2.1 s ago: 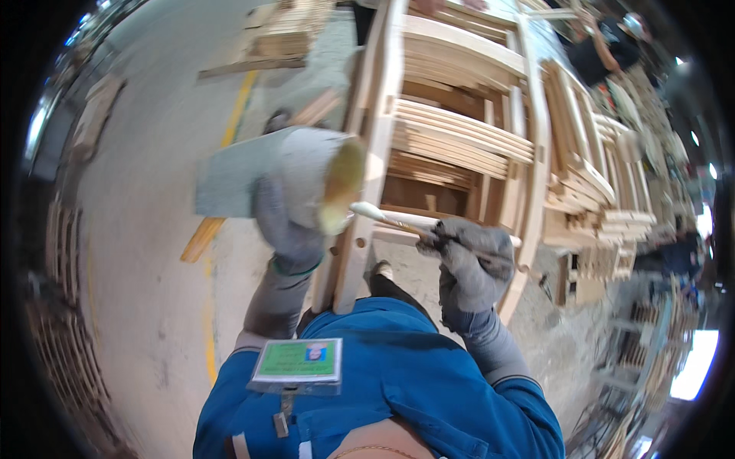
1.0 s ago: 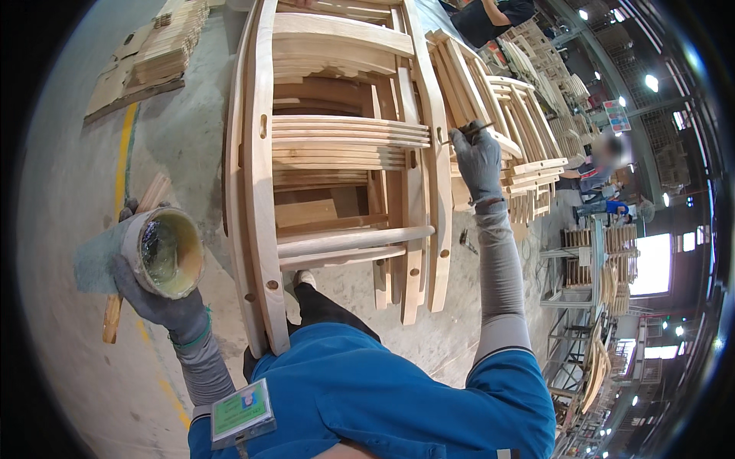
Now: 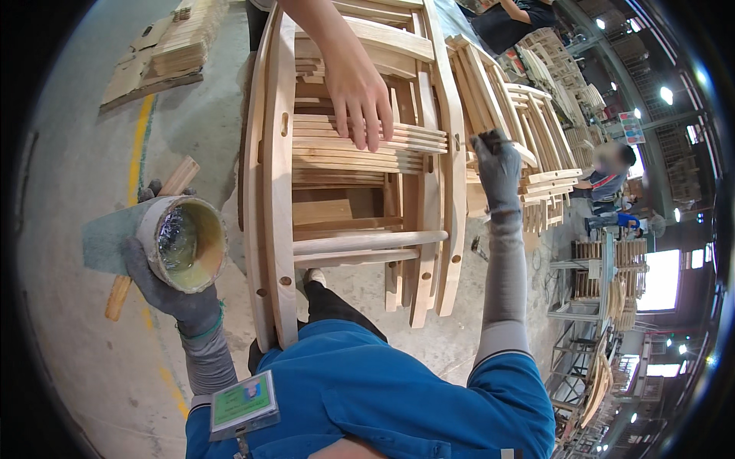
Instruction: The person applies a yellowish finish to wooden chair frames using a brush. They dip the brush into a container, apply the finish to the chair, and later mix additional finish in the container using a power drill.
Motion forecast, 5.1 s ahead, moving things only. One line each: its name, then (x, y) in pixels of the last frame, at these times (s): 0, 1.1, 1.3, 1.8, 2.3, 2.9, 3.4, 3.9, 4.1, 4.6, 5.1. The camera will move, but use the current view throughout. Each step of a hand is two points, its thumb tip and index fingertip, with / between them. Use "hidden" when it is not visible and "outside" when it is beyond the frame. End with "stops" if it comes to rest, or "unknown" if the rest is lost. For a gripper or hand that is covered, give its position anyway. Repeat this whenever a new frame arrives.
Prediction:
glue cup held with a metal scraper: (183, 242) (200, 244) (193, 248) (188, 296) (122, 367) hidden hidden (539, 429) (518, 444) outside (535, 438)
thin wooden applicator brush: (489, 145) (312, 170) (309, 188) (337, 197) (488, 345) (512, 415) outside outside outside outside outside
flat wooden stirring stick: (119, 294) (133, 290) (129, 298) (113, 348) hidden hidden hidden hidden hidden (520, 455) (550, 434)
left hand: (130, 241)/(147, 195) (164, 251)/(158, 214) (154, 260)/(151, 220) (134, 306)/(128, 242) (108, 336)/(119, 281) (540, 360)/(541, 337) (543, 421)/(544, 411) (541, 434)/(540, 430) (510, 448)/(520, 448) outside (544, 439)/(532, 445)
right hand: (476, 138)/(480, 139) (295, 153)/(304, 154) (300, 170)/(300, 165) (345, 209)/(337, 208) (485, 335)/(495, 327) (510, 412)/(519, 411) outside outside outside outside outside

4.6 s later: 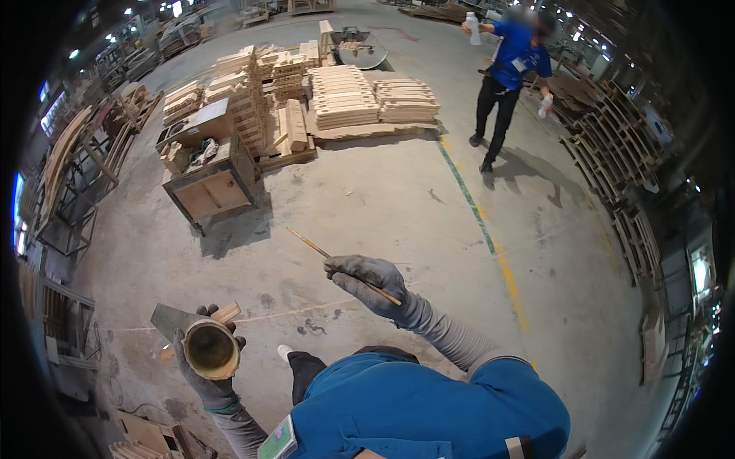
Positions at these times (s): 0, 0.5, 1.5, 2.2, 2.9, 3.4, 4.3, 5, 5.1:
glue cup held with a metal scraper: (211, 349) (121, 300) (144, 198) (84, 206) (83, 243) (80, 201) (107, 163) (112, 150) (111, 151)
thin wooden applicator brush: (343, 266) (161, 243) (154, 166) (113, 166) (101, 178) (107, 156) hidden hidden hidden
flat wooden stirring stick: (167, 352) (91, 295) (116, 181) (65, 208) (61, 250) (62, 198) (174, 115) (198, 112) (197, 112)
left hand: (177, 335)/(202, 308) (102, 285)/(122, 271) (132, 188)/(138, 187) (72, 204)/(84, 196) (69, 245)/(76, 242) (72, 196)/(80, 192) (103, 153)/(115, 154) (105, 146)/(116, 148) (104, 147)/(115, 149)
right hand: (337, 282)/(331, 270) (156, 260)/(153, 251) (154, 174)/(150, 169) (111, 172)/(110, 169) (101, 185)/(96, 183) (102, 159)/(102, 160) (172, 129)/(179, 124) (197, 123)/(196, 120) (196, 121)/(197, 117)

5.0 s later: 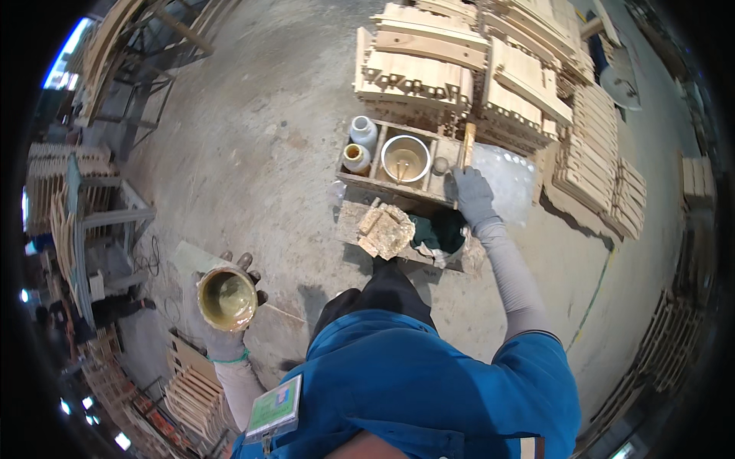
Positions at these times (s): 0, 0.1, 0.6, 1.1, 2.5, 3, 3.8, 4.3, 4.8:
glue cup held with a metal scraper: (227, 298) (226, 301) (231, 345) (242, 377) outside outside outside outside outside
plastic bottle of amber liquid: (356, 157) (356, 157) (354, 156) (270, 154) hidden outside outside outside outside
left hand: (193, 282)/(228, 256) (190, 283)/(226, 259) (198, 337)/(220, 309) (211, 378)/(224, 348) outside outside outside outside outside
right hand: (456, 183)/(455, 169) (457, 178)/(457, 163) (347, 169)/(368, 141) (303, 120)/(346, 8) unknown

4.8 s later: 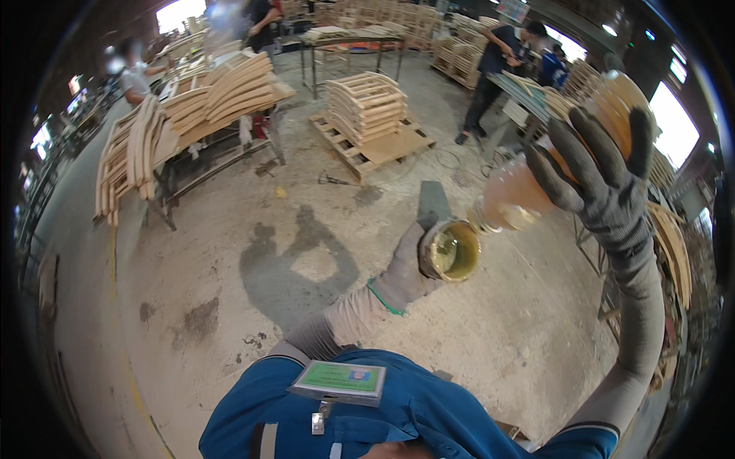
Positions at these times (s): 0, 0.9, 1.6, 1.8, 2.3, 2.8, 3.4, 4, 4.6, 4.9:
glue cup held with a metal scraper: (450, 250) hidden (427, 257) (428, 257) (421, 261) (426, 271) (420, 278) (441, 284) (458, 283) (463, 288)
plastic bottle of amber liquid: (557, 161) (530, 145) (527, 150) (529, 151) (529, 154) (536, 188) (527, 188) (540, 210) (570, 220) (580, 234)
right hand: (555, 159)/(534, 150) (533, 147)/(502, 141) (536, 149)/(503, 145) (538, 154)/(508, 149) (527, 153)/(503, 144) (547, 163)/(516, 154) (540, 173)/(514, 169) (536, 206)/(519, 204) (561, 220)/(547, 213) (589, 225)/(574, 208)

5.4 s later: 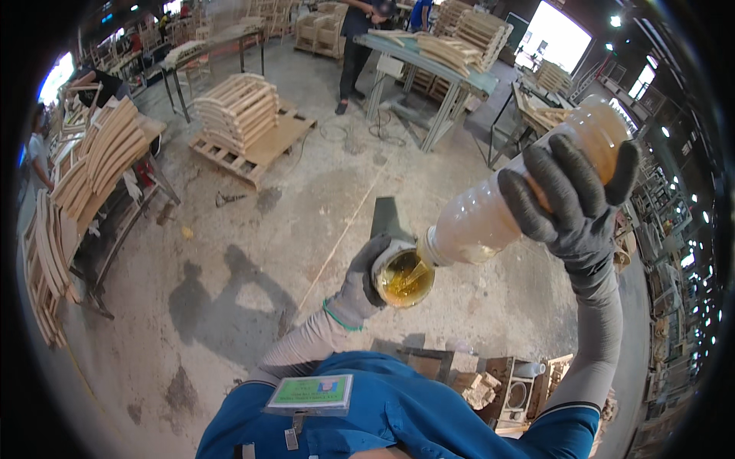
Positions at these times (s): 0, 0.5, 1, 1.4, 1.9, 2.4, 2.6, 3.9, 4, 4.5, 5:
glue cup held with a metal scraper: (403, 275) (401, 274) (400, 276) (398, 276) (401, 272) (396, 266) (398, 271) (482, 295) (480, 293) (490, 274) (516, 271)
plastic bottle of amber liquid: (524, 189) (523, 193) (515, 206) (520, 225) (521, 217) (512, 220) (507, 232) (546, 352) (567, 372) (539, 372) (522, 366)
left hand: (374, 242)/(402, 240) (372, 241)/(399, 239) (367, 249)/(385, 235) (358, 249)/(383, 237) (370, 240)/(393, 233) (368, 231)/(394, 228) (380, 231)/(404, 233) (473, 261)/(494, 276) (474, 259)/(491, 276) (498, 265)/(492, 256) (524, 272)/(516, 258)
right hand: (512, 179)/(504, 179) (517, 178)/(507, 177) (534, 185)/(522, 166) (524, 209)/(538, 183) (535, 203)/(548, 167) (525, 207)/(538, 170) (521, 223)/(532, 186) (530, 381)/(541, 345) (547, 384)/(562, 360) (532, 367)/(546, 371) (514, 380)/(527, 377)

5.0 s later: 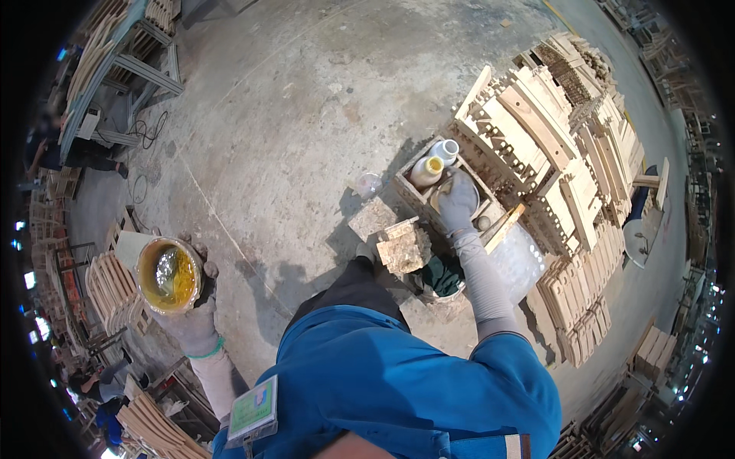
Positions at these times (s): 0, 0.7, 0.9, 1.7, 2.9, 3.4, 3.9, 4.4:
glue cup held with a metal scraper: (170, 274) (170, 271) (186, 268) (197, 328) (174, 335) (175, 337) (175, 341) (180, 343)
white plastic bottle: (443, 151) (462, 154) (571, 175) (302, 356) (166, 431) (162, 436) (181, 432) (183, 431)
left hand: (167, 275)/(164, 241) (155, 277)/(161, 239) (154, 262)/(180, 229) (147, 298)/(190, 293) (130, 296)/(154, 301) (130, 300)/(153, 297) (130, 303)/(155, 305) (132, 307)/(158, 299)
right hand: (439, 188)/(453, 166) (462, 169)/(474, 138) (554, 198)/(578, 143) (319, 349)/(297, 412) (156, 428)/(118, 444) unknown

